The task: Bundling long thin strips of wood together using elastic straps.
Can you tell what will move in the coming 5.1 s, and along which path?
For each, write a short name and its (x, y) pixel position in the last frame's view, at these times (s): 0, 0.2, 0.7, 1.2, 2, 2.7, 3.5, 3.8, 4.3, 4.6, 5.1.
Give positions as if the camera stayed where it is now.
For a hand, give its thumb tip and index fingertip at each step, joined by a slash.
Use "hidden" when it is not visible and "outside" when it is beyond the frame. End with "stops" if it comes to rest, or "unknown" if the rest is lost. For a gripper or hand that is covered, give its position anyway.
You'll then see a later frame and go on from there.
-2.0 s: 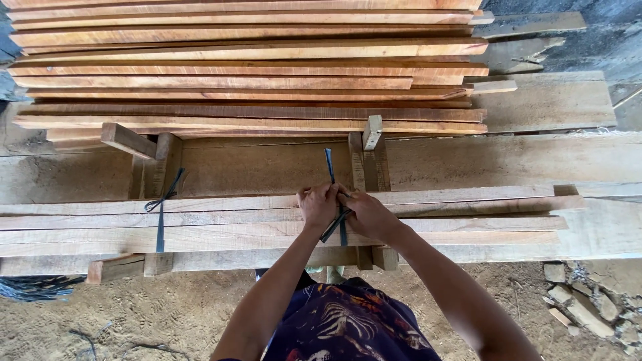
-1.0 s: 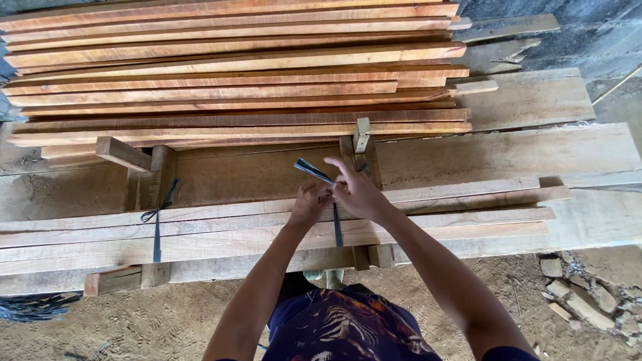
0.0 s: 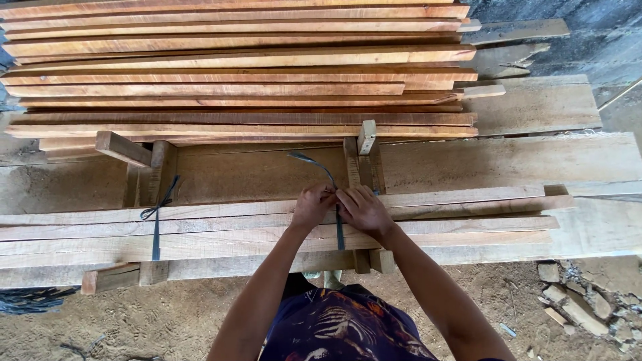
left hand: (337, 196)/(335, 192) (336, 200)/(331, 195) (337, 204)/(328, 199) (334, 201)/(322, 204) (340, 195)/(339, 191) (335, 202)/(333, 199) (331, 197)/(331, 203) (332, 204)/(331, 211) (331, 203)/(330, 211) (333, 199)/(332, 205) (333, 203)/(331, 212)
right hand: (339, 202)/(334, 190) (337, 202)/(335, 192) (340, 201)/(334, 194) (339, 200)/(337, 198) (335, 192)/(351, 199) (340, 194)/(346, 193) (336, 181)/(346, 189) (333, 174)/(345, 181) (336, 170)/(342, 179) (341, 169)/(344, 170) (337, 170)/(337, 172)

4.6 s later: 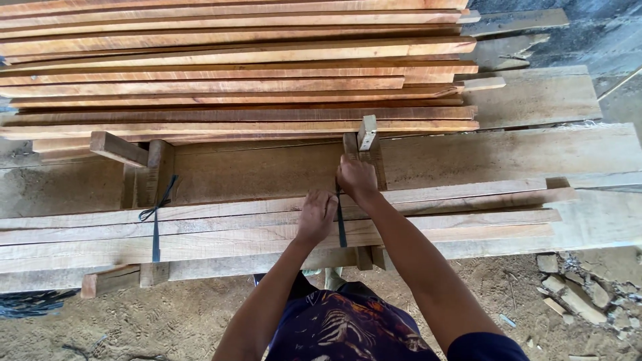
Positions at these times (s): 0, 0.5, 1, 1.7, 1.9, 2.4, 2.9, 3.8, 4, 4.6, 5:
bundle of pale wood strips: (255, 227) (255, 227) (255, 227) (255, 227) (255, 227) (243, 228) (249, 225) (252, 223) (249, 218) (249, 187) (250, 188)
black elastic strap: (339, 211) (342, 210) (346, 213) (328, 245) (297, 264) (297, 264) (296, 245) (305, 230) (306, 217) (309, 224) (313, 226)
left hand: (336, 198)/(335, 203) (336, 202)/(334, 211) (337, 200)/(335, 214) (336, 203)/(334, 199) (298, 211)/(293, 202) (195, 231)/(189, 206) (194, 240)/(201, 216) (189, 243)/(204, 211) (185, 242)/(204, 205) (176, 199)/(178, 166) (179, 213)/(168, 169)
right hand: (343, 166)/(346, 167) (339, 167)/(339, 169) (345, 166)/(348, 173) (350, 174)/(356, 180) (345, 183)/(353, 188) (324, 239)/(332, 208) (347, 241)/(332, 211) (352, 240)/(338, 203) (354, 233)/(338, 193) (357, 199)/(351, 161) (358, 207)/(351, 155)

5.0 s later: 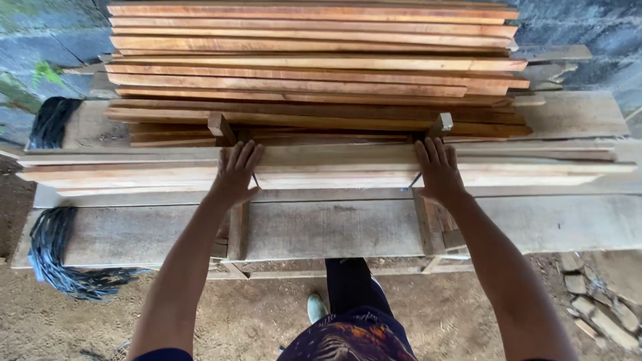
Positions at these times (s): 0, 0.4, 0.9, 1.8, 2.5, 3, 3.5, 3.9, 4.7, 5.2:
black elastic strap: (415, 179) (411, 178) (421, 156) (434, 150) (457, 147) (473, 144) (470, 140) (471, 144) (458, 160) (440, 158)
left hand: (258, 191)/(261, 146) (260, 190)/(258, 146) (329, 180)/(332, 147) (330, 177)/(331, 145) (424, 176)/(414, 146) (453, 174)/(437, 148) (454, 173)/(436, 147) (456, 174)/(436, 148) (388, 180)/(388, 148) (328, 182)/(325, 148)
right hand: (419, 190)/(418, 142) (404, 187)/(417, 142) (353, 178)/(359, 147) (353, 173)/(359, 146) (450, 175)/(449, 142) (497, 173)/(507, 143) (498, 172)/(512, 146) (471, 176)/(485, 151) (464, 175)/(480, 152) (437, 177)/(451, 147)

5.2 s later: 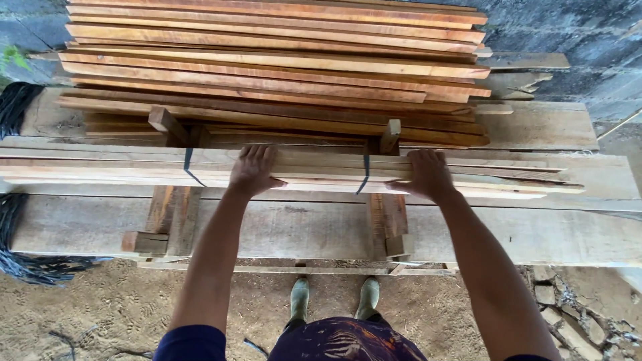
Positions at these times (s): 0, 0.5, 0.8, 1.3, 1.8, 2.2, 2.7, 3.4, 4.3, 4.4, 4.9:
bundle of pale wood strips: (274, 170) (280, 168) (280, 168) (278, 168) (275, 175) (269, 179) (249, 169) (247, 172) (203, 179) (197, 179) (196, 176)
black elastic strap: (366, 172) (371, 165) (369, 160) (367, 163) (360, 173) (341, 178) (310, 162) (306, 167) (232, 179) (225, 178) hidden
left hand: (280, 187)/(275, 151) (285, 184)/(278, 150) (284, 184)/(278, 151) (282, 184)/(276, 152) (239, 188)/(235, 151) (140, 186)/(120, 151) (135, 180)/(109, 145) (134, 187)/(105, 151) (46, 181)/(17, 152) (49, 182)/(15, 153) outside
right hand: (389, 189)/(409, 158) (311, 185)/(333, 158) (310, 183)/(330, 156) (308, 184)/(328, 159) (300, 190)/(323, 162) (203, 189)/(224, 157) (182, 181)/(202, 152) (178, 188)/(204, 159) (107, 182)/(145, 157) (105, 182)/(131, 157) (107, 184)/(138, 154)

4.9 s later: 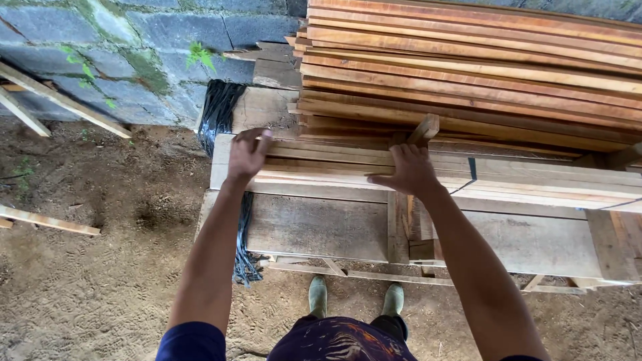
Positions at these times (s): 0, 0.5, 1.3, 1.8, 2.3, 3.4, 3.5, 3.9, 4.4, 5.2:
bundle of pale wood strips: (557, 183) (541, 181) (531, 177) (531, 178) (529, 181) (552, 184) (557, 183) (561, 185) (570, 183) (564, 180)
left hand: (274, 137)/(273, 135) (233, 146)/(246, 142) (226, 156)/(241, 147) (225, 157)/(240, 155) (227, 152)/(242, 150) (303, 139)/(296, 144) (304, 139)/(296, 144) (361, 154)/(351, 149) (441, 158)/(426, 153) (430, 157)/(423, 153)
right hand: (371, 182)/(392, 154) (289, 171)/(313, 142) (290, 174)/(305, 143) (289, 174)/(308, 144) (290, 172)/(307, 143) (357, 178)/(374, 152) (383, 181)/(402, 152) (389, 182)/(418, 155) (509, 193)/(524, 164) (527, 189)/(553, 165)

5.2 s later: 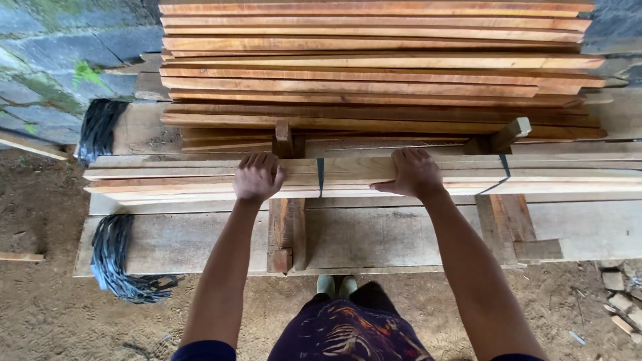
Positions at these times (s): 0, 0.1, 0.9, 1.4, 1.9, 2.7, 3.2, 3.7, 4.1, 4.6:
bundle of pale wood strips: (406, 176) (406, 177) (404, 173) (401, 170) (396, 171) (399, 197) (394, 196) (394, 184) (393, 173) (397, 175)
black elastic strap: (506, 170) (506, 172) (507, 167) (504, 164) (500, 164) (508, 197) (508, 183) (500, 169) (486, 170) (488, 176)
left hand: (278, 167)/(273, 163) (279, 168)/(273, 162) (379, 192)/(369, 155) (359, 187)/(355, 151) (356, 187)/(348, 156) (360, 212)/(351, 180) (365, 207)/(349, 176) (362, 190)/(356, 159) (355, 180)/(345, 152) (391, 185)/(394, 161)
right hand: (378, 188)/(398, 162) (376, 188)/(397, 163) (384, 188)/(393, 158) (434, 184)/(451, 153) (433, 184)/(448, 156) (437, 217)/(456, 189) (441, 205)/(454, 178) (436, 185)/(447, 159) (436, 175)/(447, 149) (397, 182)/(398, 159)

